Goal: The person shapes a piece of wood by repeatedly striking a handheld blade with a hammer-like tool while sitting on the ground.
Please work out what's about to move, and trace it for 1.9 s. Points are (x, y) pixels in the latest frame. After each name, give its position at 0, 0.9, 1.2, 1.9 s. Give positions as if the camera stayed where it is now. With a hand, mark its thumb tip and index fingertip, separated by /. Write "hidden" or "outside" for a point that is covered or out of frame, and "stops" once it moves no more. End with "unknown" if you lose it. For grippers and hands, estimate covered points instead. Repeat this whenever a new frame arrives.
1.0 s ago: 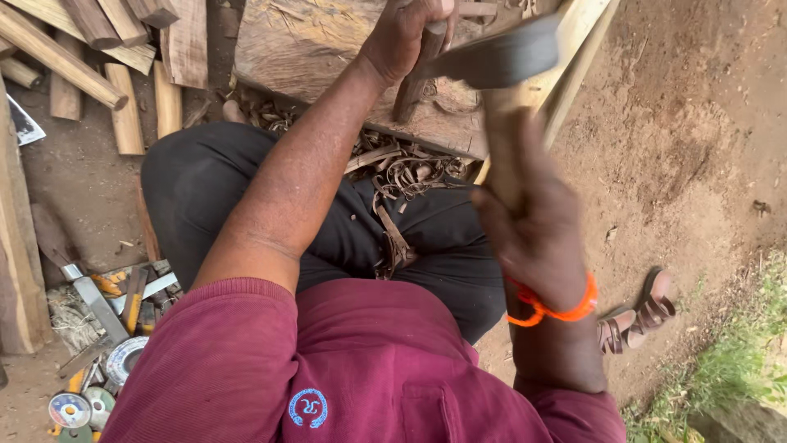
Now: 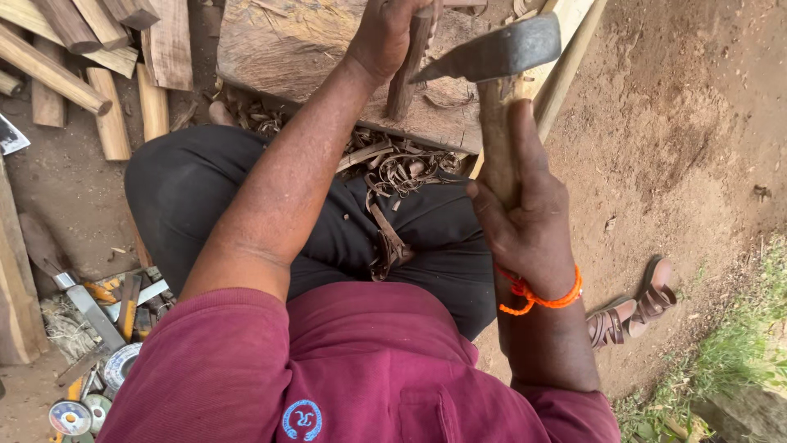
steel adze with wooden handle: (497, 94) (520, 74) (439, 100) (488, 85)
right hand: (473, 188)/(512, 107) (482, 181)/(527, 97) (455, 177)/(463, 94) (470, 179)/(499, 103)

